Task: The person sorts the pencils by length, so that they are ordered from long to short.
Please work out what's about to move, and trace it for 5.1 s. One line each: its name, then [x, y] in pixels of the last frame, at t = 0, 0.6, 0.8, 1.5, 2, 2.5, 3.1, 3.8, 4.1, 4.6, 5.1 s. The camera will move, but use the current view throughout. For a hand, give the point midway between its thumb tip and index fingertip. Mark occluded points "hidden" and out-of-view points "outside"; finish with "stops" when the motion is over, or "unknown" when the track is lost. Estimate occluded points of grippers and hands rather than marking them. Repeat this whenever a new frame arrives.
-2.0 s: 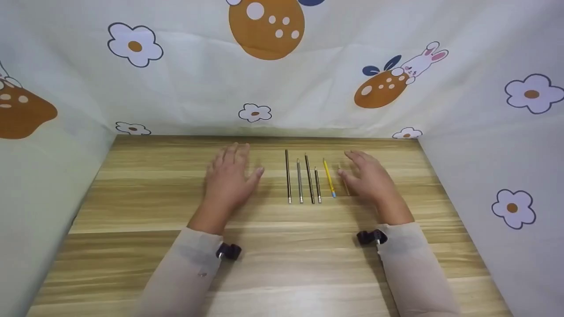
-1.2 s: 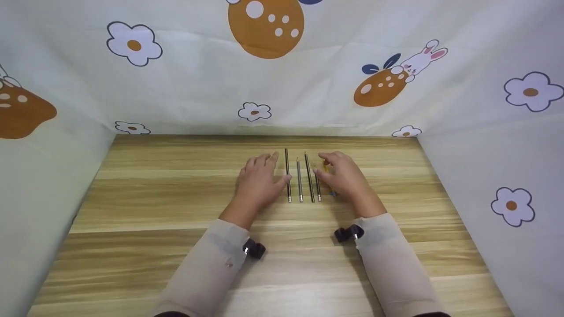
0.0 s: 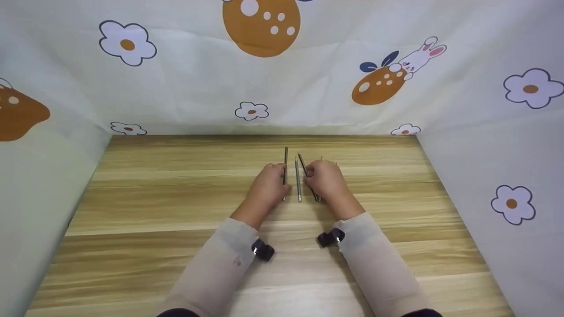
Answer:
long black pencil with white eraser: [285, 173] [286, 173] [286, 171] [281, 160] [262, 160] [231, 160] [196, 164] [183, 165] [183, 167] stops
long dark pencil without eraser: [308, 176] [308, 175] [307, 172] [304, 166] [287, 164] [262, 166] [229, 167] [208, 167] [203, 168] [192, 170] [190, 171]
left hand: [284, 180] [282, 178] [281, 175] [278, 168] [258, 168] [229, 169] [196, 172] [184, 172] stops
right hand: [304, 181] [304, 177] [303, 174] [301, 167] [285, 164] [261, 165] [232, 166] [212, 165] [210, 167] [202, 168] [202, 171]

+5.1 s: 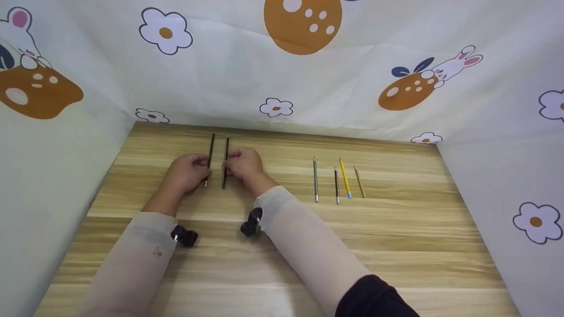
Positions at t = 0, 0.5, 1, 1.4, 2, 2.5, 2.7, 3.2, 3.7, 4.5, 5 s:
long dark pencil without eraser: [226, 162] [226, 162] [224, 162] [225, 163] [237, 165] stops
left hand: [206, 166] [206, 166] [207, 166] [206, 166] [212, 161] [240, 160] [253, 158] [280, 161] [304, 169] [314, 180] [314, 184]
right hand: [222, 163] [222, 162] [223, 163] [222, 163] [237, 159] [262, 157] [275, 154] [313, 154] [344, 161] [349, 173] [344, 180]

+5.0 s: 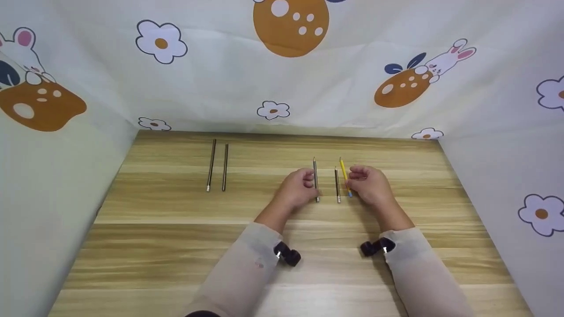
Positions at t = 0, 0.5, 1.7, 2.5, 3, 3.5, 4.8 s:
gray pencil: [316, 180] [316, 179] [317, 178] [319, 171] [316, 165] [304, 158] [249, 156]
yellow pencil with blue eraser: [345, 177] [346, 177] [345, 176] [345, 169] [342, 163] [331, 161] [273, 159]
left hand: [314, 184] [316, 187] [312, 186] [313, 182] [309, 179] [300, 171] [246, 165]
right hand: [345, 179] [342, 183] [345, 186] [345, 179] [341, 175] [328, 171] [269, 167]

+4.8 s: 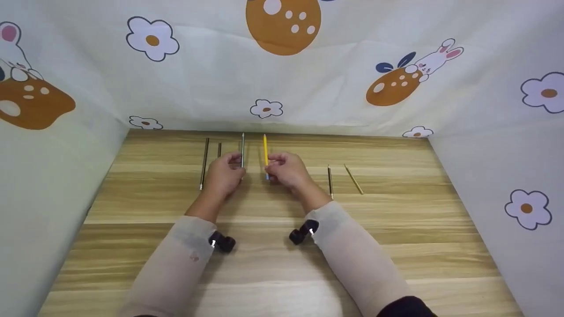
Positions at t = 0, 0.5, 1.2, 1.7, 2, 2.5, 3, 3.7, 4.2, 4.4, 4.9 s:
gray pencil: [242, 155] [229, 157] [230, 161] stops
yellow pencil with blue eraser: [266, 157] [251, 159] [245, 163] stops
left hand: [239, 164] [226, 167] [228, 172] [228, 173] [228, 172] [228, 172] [231, 169] [259, 165] [284, 166] [295, 166] [315, 175]
right hand: [262, 166] [247, 167] [242, 172] [240, 176] [241, 176] [241, 175] [244, 173] [279, 162] [306, 163] [318, 163] [347, 167]

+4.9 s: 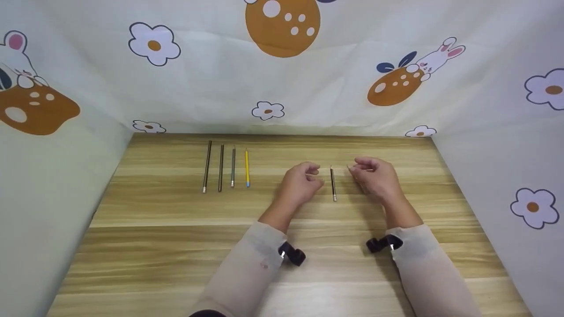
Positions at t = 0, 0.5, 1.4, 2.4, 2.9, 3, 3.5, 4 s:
left hand: [318, 176] [331, 182] [333, 188] stops
right hand: [350, 168] [359, 172] [353, 182] [355, 186] stops

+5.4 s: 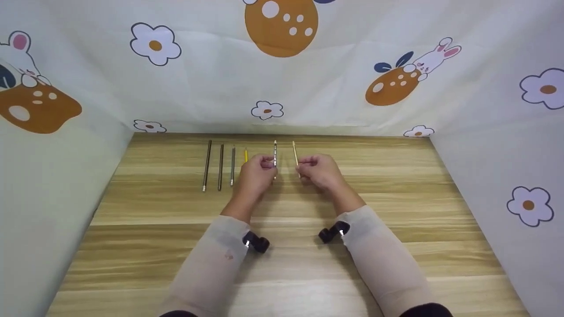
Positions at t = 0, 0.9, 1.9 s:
short black pencil with white eraser: [275, 158] [260, 165] [260, 167]
short tan pencil: [296, 158] [275, 164] [270, 168]
left hand: [272, 166] [257, 172] [256, 175]
right hand: [294, 168] [270, 172] [266, 178]

